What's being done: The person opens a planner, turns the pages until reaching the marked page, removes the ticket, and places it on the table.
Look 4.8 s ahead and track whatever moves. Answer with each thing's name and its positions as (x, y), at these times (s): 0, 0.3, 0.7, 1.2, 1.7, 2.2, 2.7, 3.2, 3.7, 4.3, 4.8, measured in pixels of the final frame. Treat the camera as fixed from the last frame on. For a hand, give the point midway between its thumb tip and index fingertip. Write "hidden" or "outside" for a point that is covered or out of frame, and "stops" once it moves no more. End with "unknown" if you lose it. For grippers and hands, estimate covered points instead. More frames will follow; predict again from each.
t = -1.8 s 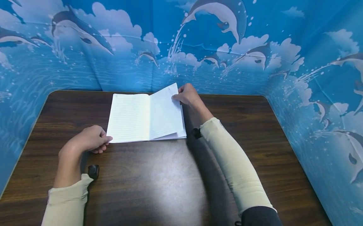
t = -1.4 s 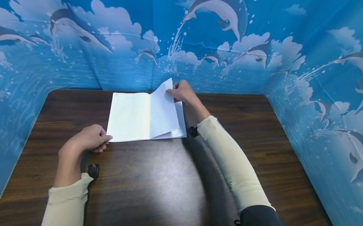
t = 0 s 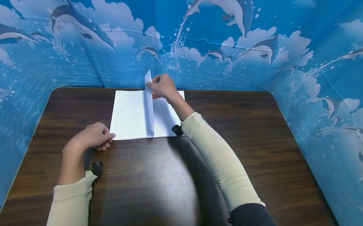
right hand: (144, 85) (135, 87) (122, 100) (125, 116) (125, 116) (126, 116) (132, 115) (145, 106) (165, 101) (171, 102) (170, 102)

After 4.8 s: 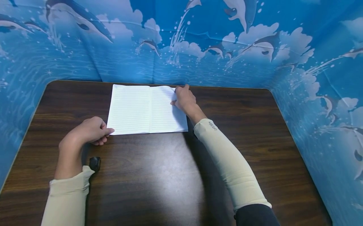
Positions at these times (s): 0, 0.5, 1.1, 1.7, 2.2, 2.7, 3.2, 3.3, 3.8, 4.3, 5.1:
right hand: (169, 98) (175, 94) (168, 88) (159, 86) (151, 81) (142, 77) (129, 87) (127, 90) (125, 98) (119, 110) (117, 110)

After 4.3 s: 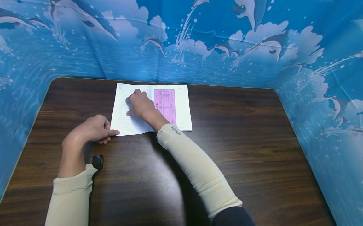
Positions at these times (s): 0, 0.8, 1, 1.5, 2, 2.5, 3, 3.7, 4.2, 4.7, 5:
right hand: (122, 108) (120, 108) (121, 109) (125, 111) (132, 102) (147, 94) (160, 92) (166, 96) (164, 96) (167, 94) (173, 93)

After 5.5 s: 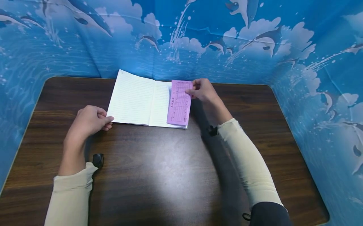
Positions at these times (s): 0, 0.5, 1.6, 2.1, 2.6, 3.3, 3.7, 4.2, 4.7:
green-covered lined notebook: (150, 102) (150, 103) (151, 104) (151, 104) (151, 104) (151, 104) (152, 103) (157, 103) (172, 105)
pink paper ticket: (180, 103) (198, 104) (211, 112) stops
left hand: (107, 120) (107, 121) (108, 126) (108, 127) (108, 126) (107, 125) (109, 124) (125, 114) (153, 106)
right hand: (184, 90) (203, 91) (213, 100) (213, 95) (200, 94) (184, 99) stops

